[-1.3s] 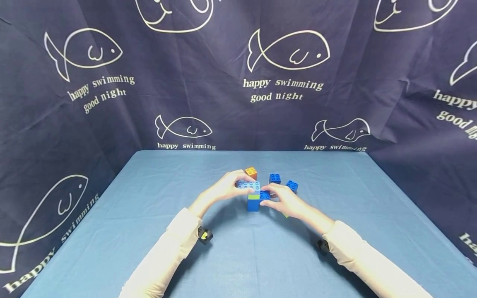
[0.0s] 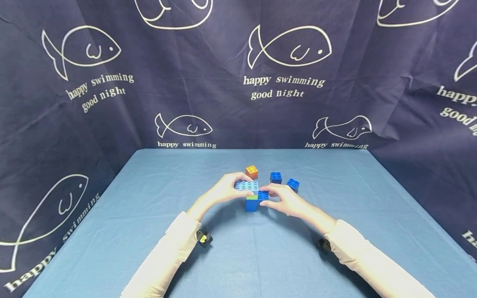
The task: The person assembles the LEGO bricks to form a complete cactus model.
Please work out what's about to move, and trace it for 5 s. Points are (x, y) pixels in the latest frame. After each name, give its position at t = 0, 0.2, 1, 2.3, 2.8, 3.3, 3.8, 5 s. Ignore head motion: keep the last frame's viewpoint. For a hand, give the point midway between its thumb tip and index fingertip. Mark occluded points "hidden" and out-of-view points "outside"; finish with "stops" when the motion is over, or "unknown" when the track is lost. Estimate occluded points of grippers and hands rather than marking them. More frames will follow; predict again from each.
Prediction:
lime green square plate: (287, 213) (287, 213) (287, 213) (286, 208) (286, 207) (285, 207) (286, 206) (281, 196)
right hand: (264, 198) (264, 198) (275, 198) (291, 207) (290, 209) (290, 210) (291, 210) (286, 196)

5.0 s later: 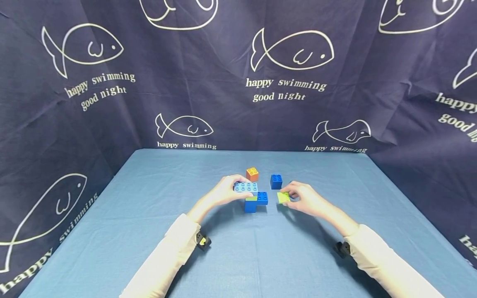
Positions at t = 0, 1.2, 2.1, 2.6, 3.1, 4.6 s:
lime green square plate: (283, 198) (270, 193) stops
right hand: (287, 199) (274, 194) (272, 197) stops

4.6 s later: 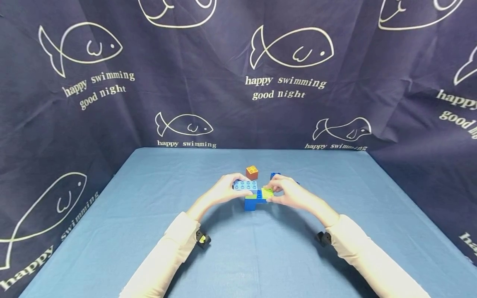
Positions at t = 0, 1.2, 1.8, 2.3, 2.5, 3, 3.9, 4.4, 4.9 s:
right hand: (271, 196) (278, 192) (287, 185) (292, 182) (294, 181) (296, 182) (295, 186) stops

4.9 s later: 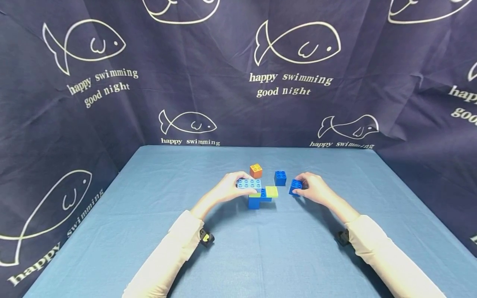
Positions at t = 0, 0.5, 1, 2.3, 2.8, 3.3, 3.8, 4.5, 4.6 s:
dark blue 2x2 brick: (296, 187) (296, 186) (292, 183) (286, 182) (282, 184) stops
right hand: (300, 186) (300, 184) (296, 181) (290, 180) (286, 182) (285, 184) stops

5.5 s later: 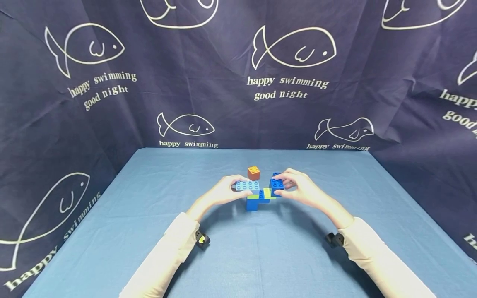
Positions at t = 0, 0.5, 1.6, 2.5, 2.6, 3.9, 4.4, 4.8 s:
right hand: (280, 187) (279, 188) (289, 185) (286, 176) (286, 175) (282, 176) stops

